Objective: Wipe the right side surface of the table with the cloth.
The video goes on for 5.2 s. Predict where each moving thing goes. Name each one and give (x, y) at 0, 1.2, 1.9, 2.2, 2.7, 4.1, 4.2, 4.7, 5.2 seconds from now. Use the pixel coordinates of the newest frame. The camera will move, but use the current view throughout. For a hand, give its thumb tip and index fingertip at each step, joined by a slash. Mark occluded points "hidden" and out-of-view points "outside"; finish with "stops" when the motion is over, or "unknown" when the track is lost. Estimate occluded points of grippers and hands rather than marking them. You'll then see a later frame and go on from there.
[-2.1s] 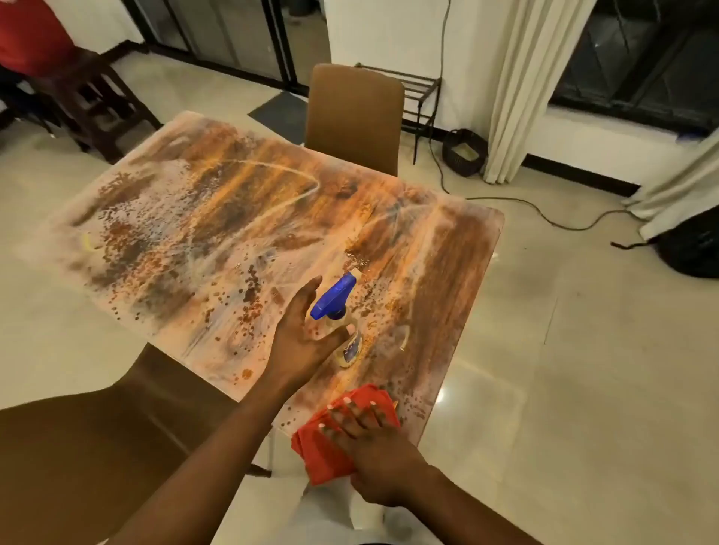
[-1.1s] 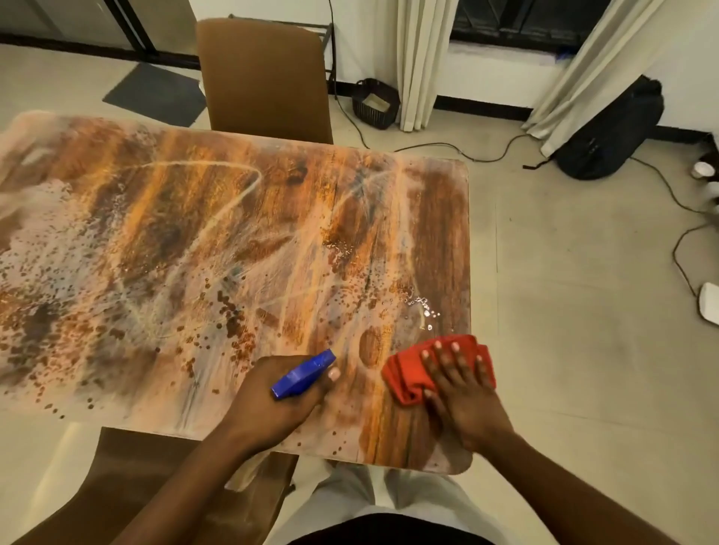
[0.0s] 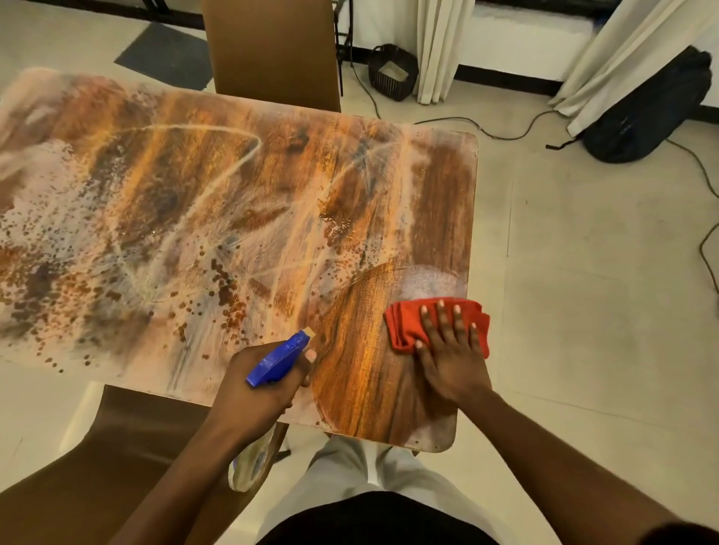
clear spray bottle with blue trigger: (264, 409) (250, 395) (227, 383) (254, 347) (283, 312) (260, 243) (262, 241) (278, 222) (261, 212)
folded red cloth: (437, 327) (395, 285) (370, 400) (435, 315) (355, 234) (309, 276) (317, 304) (452, 185) (325, 177)
left hand: (302, 355)/(308, 372) (292, 340)/(291, 360) (266, 327)/(264, 351) (290, 284)/(277, 317) (305, 257)/(312, 277) (293, 197)/(287, 219) (296, 196)/(293, 216) (308, 179)/(305, 197) (288, 171)/(288, 186)
right hand: (421, 341)/(433, 308) (374, 294)/(384, 265) (370, 428)/(355, 393) (428, 334)/(427, 303) (334, 252)/(338, 221) (284, 300)/(278, 273) (303, 332)/(296, 299) (432, 189)/(447, 167) (305, 194)/(310, 169)

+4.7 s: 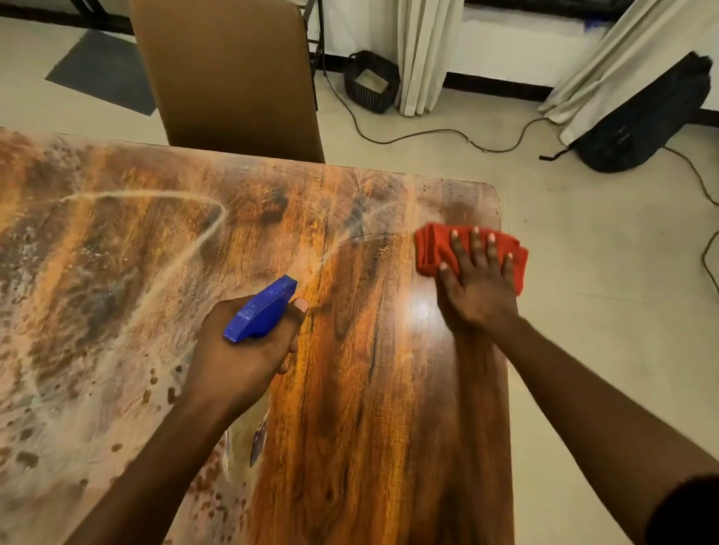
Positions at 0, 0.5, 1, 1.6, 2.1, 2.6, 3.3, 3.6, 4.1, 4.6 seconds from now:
clear spray bottle with blue trigger: (252, 380) (224, 362) (250, 363) (229, 352) (185, 369) (192, 471) (134, 539) outside outside outside
folded red cloth: (471, 256) (310, 252) (418, 345) (410, 180) (255, 289) (416, 388) (300, 352) (327, 501) (481, 447) (200, 460)
left hand: (291, 304)/(289, 335) (262, 290)/(264, 318) (289, 286)/(291, 316) (263, 282)/(265, 307) (215, 292)/(218, 320) (227, 372)/(234, 405) (179, 434)/(186, 458) (171, 501)/(179, 535) outside outside
right hand: (446, 263)/(462, 232) (285, 280)/(290, 242) (403, 378)/(401, 333) (379, 185)/(394, 160) (221, 345)/(216, 308) (405, 428)/(396, 381) (273, 381)/(281, 334) outside/(298, 497) (463, 485)/(458, 424) (172, 510)/(172, 442)

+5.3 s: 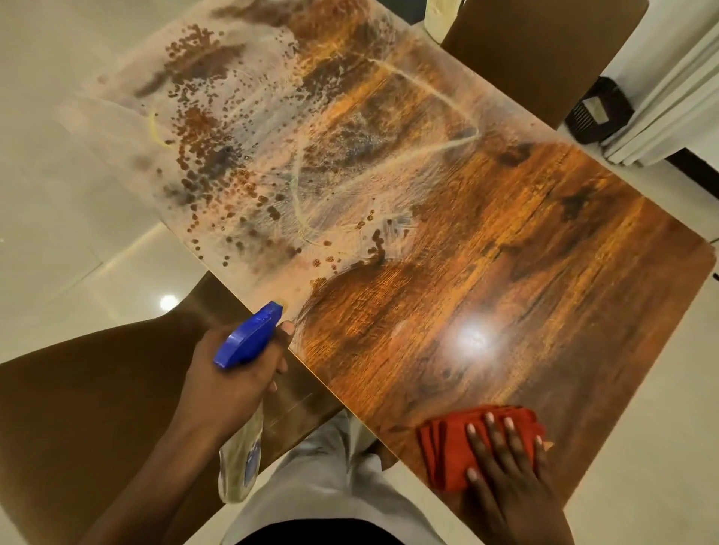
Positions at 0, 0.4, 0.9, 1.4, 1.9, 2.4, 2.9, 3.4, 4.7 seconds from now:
clear spray bottle with blue trigger: (243, 402) (229, 384) (185, 345) (218, 343) (231, 317) (216, 303) (239, 300) (247, 297) (306, 218)
folded red cloth: (482, 447) (389, 325) (265, 272) (433, 349) (425, 207) (311, 328) (447, 236) (320, 333) (383, 171)
left hand: (284, 324)/(284, 354) (266, 310)/(267, 333) (215, 272)/(220, 303) (257, 275)/(253, 304) (273, 256)/(266, 290) (253, 238)/(252, 266) (275, 239)/(275, 267) (282, 232)/(282, 259) (342, 164)/(341, 189)
right hand: (473, 466)/(473, 422) (365, 352)/(379, 304) (243, 308)/(241, 268) (417, 377)/(428, 335) (391, 208)/(422, 187) (293, 360)/(293, 318) (419, 235)/(446, 214) (304, 361)/(305, 320) (356, 183)/(374, 155)

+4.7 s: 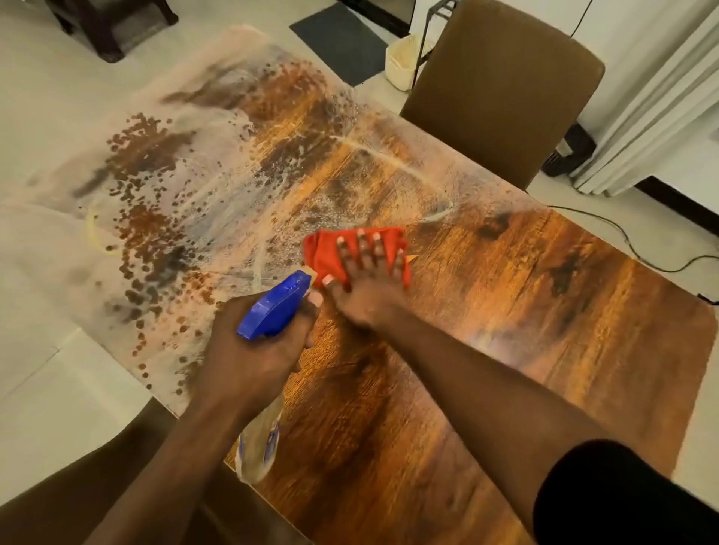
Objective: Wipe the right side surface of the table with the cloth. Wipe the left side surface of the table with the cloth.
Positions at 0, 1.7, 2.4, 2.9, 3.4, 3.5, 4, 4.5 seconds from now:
clear spray bottle with blue trigger: (265, 376) (324, 299) (287, 291) (281, 344) outside outside outside hidden
folded red cloth: (357, 258) (459, 340) (398, 168) (334, 348) outside outside outside outside
left hand: (307, 298)/(307, 329) (369, 225)/(357, 257) (326, 223)/(319, 242) (323, 266)/(321, 292) (391, 542)/outside outside outside unknown
right hand: (329, 277)/(346, 240) (436, 368)/(448, 325) (370, 172)/(391, 149) (314, 380)/(307, 336) outside/(501, 537) outside outside outside

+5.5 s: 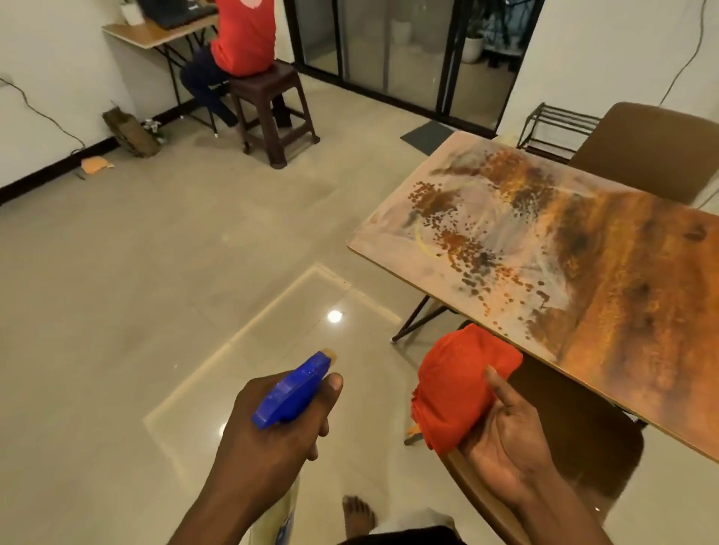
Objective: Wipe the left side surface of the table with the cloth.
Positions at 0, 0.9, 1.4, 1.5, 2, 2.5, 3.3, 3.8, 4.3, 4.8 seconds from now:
clear spray bottle with blue trigger: (281, 463) (299, 207) (367, 183) (374, 173) (402, 173) (412, 176) (426, 160) (422, 159) (419, 155) (407, 162)
folded red cloth: (462, 387) (447, 288) (576, 327) (559, 315) (404, 256) (631, 356) (484, 266) (587, 265) (422, 240) (651, 285)
left hand: (339, 367)/(335, 404) (354, 191)/(330, 209) (411, 180)/(396, 191) (416, 173)/(402, 181) (441, 179)/(423, 183) (454, 175)/(431, 184) (467, 156)/(445, 170) (458, 151)/(443, 165) (456, 147)/(441, 158) (443, 155)/(429, 167)
right hand: (485, 369)/(454, 365) (464, 277)/(459, 289) (554, 313)/(586, 314) (528, 295)/(562, 298) (383, 262)/(391, 246) (607, 333)/(637, 345) (467, 278)/(477, 256) (557, 246)/(586, 252) (411, 254)/(410, 235) (617, 269)/(646, 275)

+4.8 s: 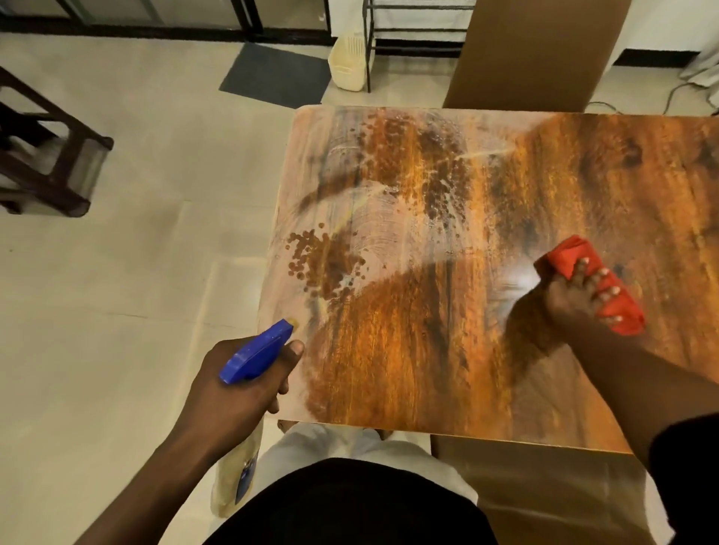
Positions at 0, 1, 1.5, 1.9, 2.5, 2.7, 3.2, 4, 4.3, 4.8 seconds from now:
clear spray bottle with blue trigger: (245, 418) (117, 451) (48, 476) (56, 463) (34, 470) (51, 460) (113, 457) (173, 484) (135, 478) (22, 392)
folded red cloth: (594, 283) (431, 322) (256, 300) (286, 416) (265, 319) (232, 395) (471, 412) (356, 405) (362, 427) (320, 300)
left hand: (292, 342)/(284, 376) (178, 369)/(173, 399) (119, 389)/(108, 419) (126, 385)/(113, 421) (108, 391)/(100, 427) (124, 387)/(111, 421) (184, 389)/(172, 418) (239, 404)/(234, 431) (192, 391)/(187, 424) (92, 328)/(76, 365)
right hand: (552, 278)/(577, 264) (410, 340)/(420, 308) (224, 331)/(234, 290) (280, 454)/(271, 413) (238, 343)/(246, 304) (209, 437)/(202, 394) (446, 437)/(463, 395) (326, 431)/(335, 388) (360, 464)/(346, 424) (286, 304)/(307, 276)

